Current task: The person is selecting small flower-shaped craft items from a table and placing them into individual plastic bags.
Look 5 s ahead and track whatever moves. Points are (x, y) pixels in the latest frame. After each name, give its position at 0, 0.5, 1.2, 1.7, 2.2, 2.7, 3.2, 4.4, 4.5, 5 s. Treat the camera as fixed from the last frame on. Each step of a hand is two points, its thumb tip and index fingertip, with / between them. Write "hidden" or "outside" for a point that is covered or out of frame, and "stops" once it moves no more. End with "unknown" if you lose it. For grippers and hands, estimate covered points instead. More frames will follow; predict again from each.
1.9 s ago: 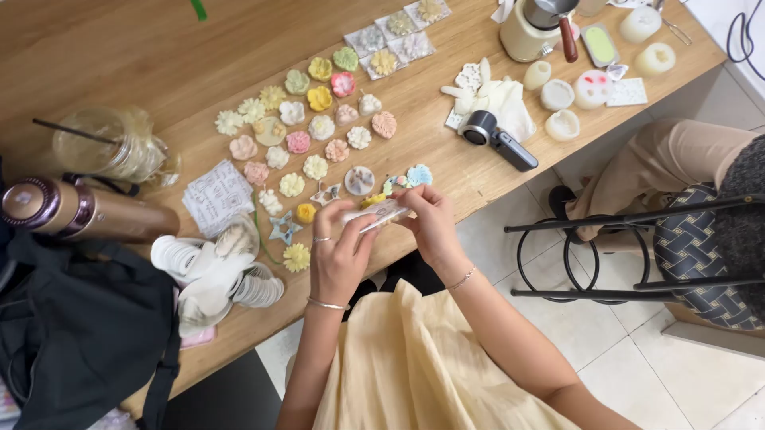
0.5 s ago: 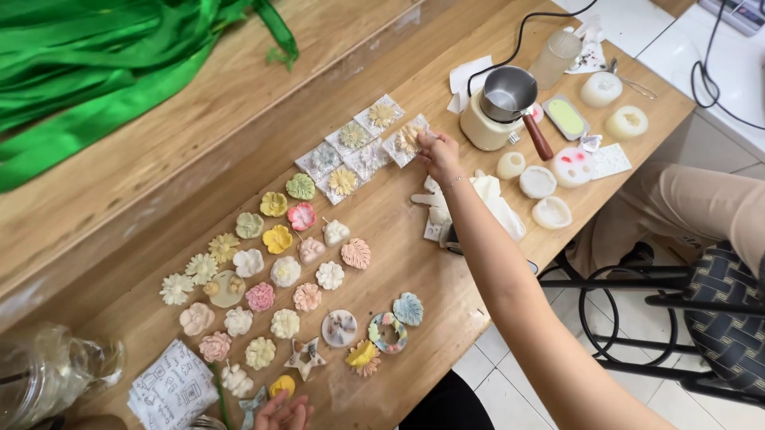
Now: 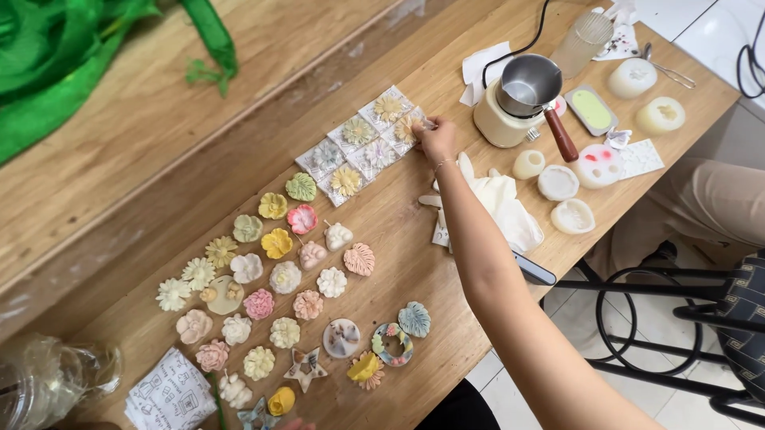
bagged peach flower: (408, 129) (404, 144) stops
small printed plastic bag: hidden hidden hidden (164, 367) outside outside outside hidden hidden hidden
right hand: (412, 125)/(421, 123) (427, 127)/(440, 127) (344, 395)/(341, 393) (336, 416)/(332, 413) outside/(303, 419) outside outside outside outside outside

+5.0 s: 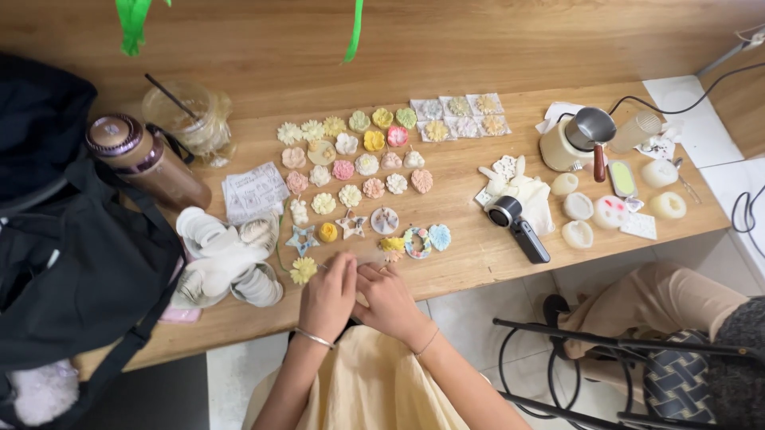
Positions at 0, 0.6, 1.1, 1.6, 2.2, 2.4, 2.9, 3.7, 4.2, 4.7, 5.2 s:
pale yellow daisy candle: (304, 270) (304, 270) (304, 270) (304, 270) (304, 270) (304, 270) (313, 268) (364, 216) (390, 206) stops
small printed plastic bag: hidden (361, 273) (360, 284) (368, 294) (257, 296) (249, 303) (252, 302) (306, 279) (306, 279) (316, 277) (318, 279)
left hand: (351, 265)/(349, 263) (371, 292)/(364, 266) (363, 327)/(375, 259) (365, 332)/(372, 269) (283, 317)/(246, 280) (276, 315)/(232, 281) (277, 317)/(237, 279) (328, 301)/(300, 256) (326, 302)/(301, 257) (333, 301)/(308, 255) (336, 302)/(312, 256)
right hand: (352, 303)/(351, 283) (360, 298)/(346, 285) (356, 327)/(349, 320) (373, 325)/(356, 312) (353, 277)/(353, 257) (321, 289)/(331, 259) (311, 283)/(327, 254) (397, 216)/(380, 192) (416, 209)/(389, 200) (414, 205)/(377, 199) (419, 209)/(393, 192)

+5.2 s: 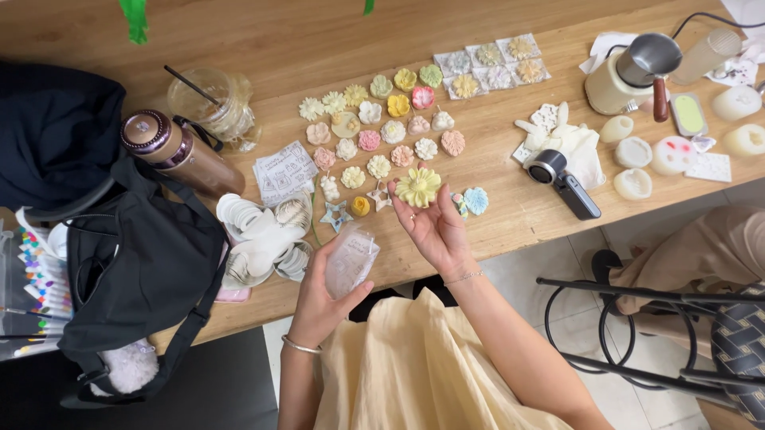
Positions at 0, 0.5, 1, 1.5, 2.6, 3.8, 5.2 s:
pale yellow daisy candle: (418, 188) (415, 193) (408, 203) (409, 195) (428, 189) (404, 207) (392, 223)
small printed plastic bag: (350, 263) (349, 265) (350, 262) (352, 262) (351, 262) (334, 258) (346, 262)
left hand: (369, 285)/(342, 240) (369, 284)/(340, 239) (369, 283)/(340, 240) (370, 283)/(339, 238) (369, 285)/(337, 238) (348, 282)/(338, 236) (328, 274)/(365, 229)
right hand: (449, 184)/(420, 167) (427, 206)/(421, 168) (425, 218)/(419, 169) (426, 206)/(410, 176) (440, 197)/(410, 187) (426, 215)/(413, 195) (394, 241)/(401, 199)

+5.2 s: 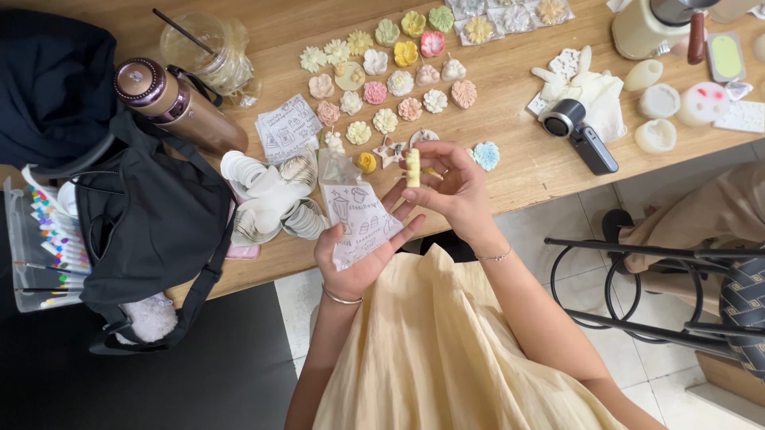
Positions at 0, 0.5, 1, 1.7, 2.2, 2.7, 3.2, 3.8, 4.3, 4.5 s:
pale yellow daisy candle: (412, 168) (412, 170) (417, 165) (431, 155) (434, 155) (423, 172) (418, 190) (412, 172) (402, 185) (402, 177)
small printed plastic bag: (356, 217) (355, 209) (350, 215) (326, 226) (375, 206) (368, 199) (379, 200) (391, 199) (387, 187) (387, 183)
left hand: (338, 229)/(376, 182) (330, 213)/(373, 178) (333, 226)/(364, 173) (309, 242)/(340, 204) (395, 239)/(359, 171) (391, 228)/(343, 159) (394, 240)/(357, 157) (405, 236)/(368, 159) (405, 210)/(345, 148) (354, 177)/(361, 162)
right hand: (407, 195)/(416, 149) (394, 192)/(424, 128) (401, 187)/(433, 127) (458, 139)/(425, 126) (470, 135)/(425, 129) (439, 165)/(422, 149) (432, 175)/(425, 171) (433, 169)/(422, 164) (427, 168)/(410, 166) (426, 166)/(413, 159)

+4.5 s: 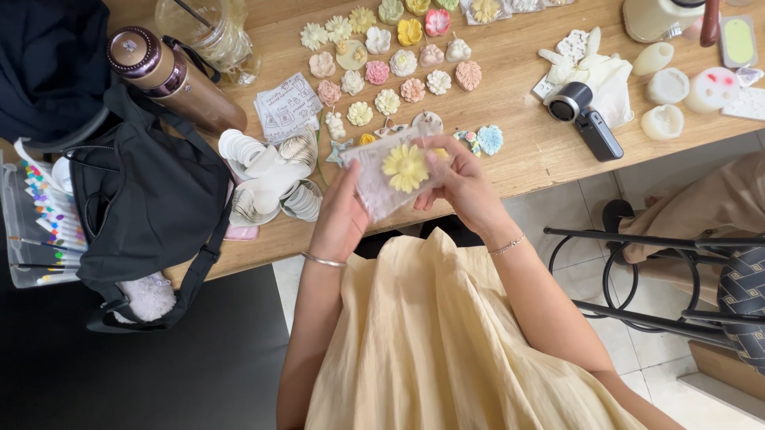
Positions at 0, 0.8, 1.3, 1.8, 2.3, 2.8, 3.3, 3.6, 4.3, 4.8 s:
pale yellow daisy candle: (405, 167) (395, 181) (374, 164) (379, 168) (409, 183) (408, 184) (418, 183) (424, 190) (416, 174) (428, 174)
small printed plastic bag: (390, 173) (405, 173) (381, 147) (380, 151) (407, 163) (407, 175) (419, 170) (423, 175) (418, 161) (427, 160)
left hand: (356, 166)/(363, 151) (392, 181)/(394, 162) (364, 174)/(362, 156) (372, 175)/(365, 152) (378, 176)/(385, 158) (372, 163)/(375, 159) (425, 194)/(384, 124) (424, 191)/(422, 166) (417, 183)/(413, 164) (419, 183)/(417, 161)
right hand: (430, 155)/(416, 149) (490, 139)/(428, 145) (521, 163)/(516, 135) (446, 145)/(468, 93) (427, 142)/(442, 90) (435, 155)/(432, 146) (453, 147)/(449, 147) (452, 150)/(447, 148) (447, 154)/(448, 166) (454, 153)/(460, 168)

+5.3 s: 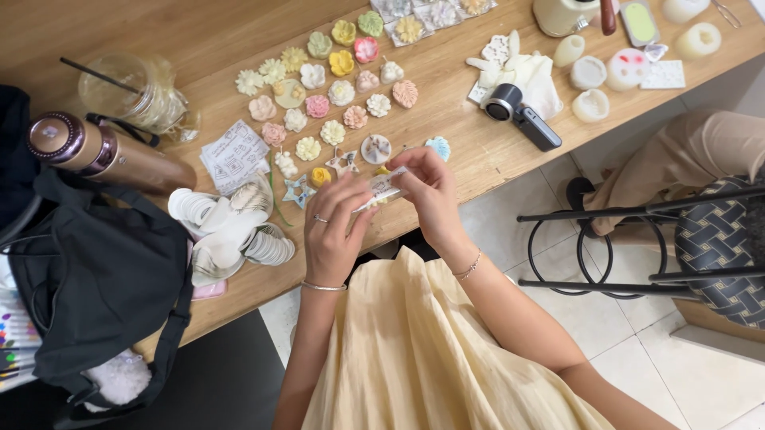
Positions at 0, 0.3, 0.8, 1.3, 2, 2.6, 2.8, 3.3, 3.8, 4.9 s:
pale yellow daisy candle: (379, 201) (379, 194) (427, 128) (441, 49) (429, 44) (424, 35) stops
small printed plastic bag: (380, 191) (375, 193) (426, 129) (441, 50) (429, 45) (424, 35) stops
small printed plastic bag: hidden hidden hidden hidden hidden hidden hidden (242, 139) (240, 133) (346, 185)
left hand: (373, 206)/(365, 193) (370, 194)/(354, 177) (370, 168)/(359, 155) (348, 201)/(347, 197) (353, 203)/(353, 200) (337, 182)/(333, 180) (276, 140)/(270, 139) (277, 139)/(266, 130) (264, 131)/(263, 130) (309, 183)/(317, 170)
right hand: (399, 176)/(399, 166) (398, 185)/(390, 175) (447, 134)/(441, 130) (452, 50)/(450, 49) (435, 43)/(456, 44) (411, 95)/(413, 103) (378, 140)/(377, 150) (362, 167)/(367, 173) (368, 170)/(370, 175) (368, 152)/(362, 160)

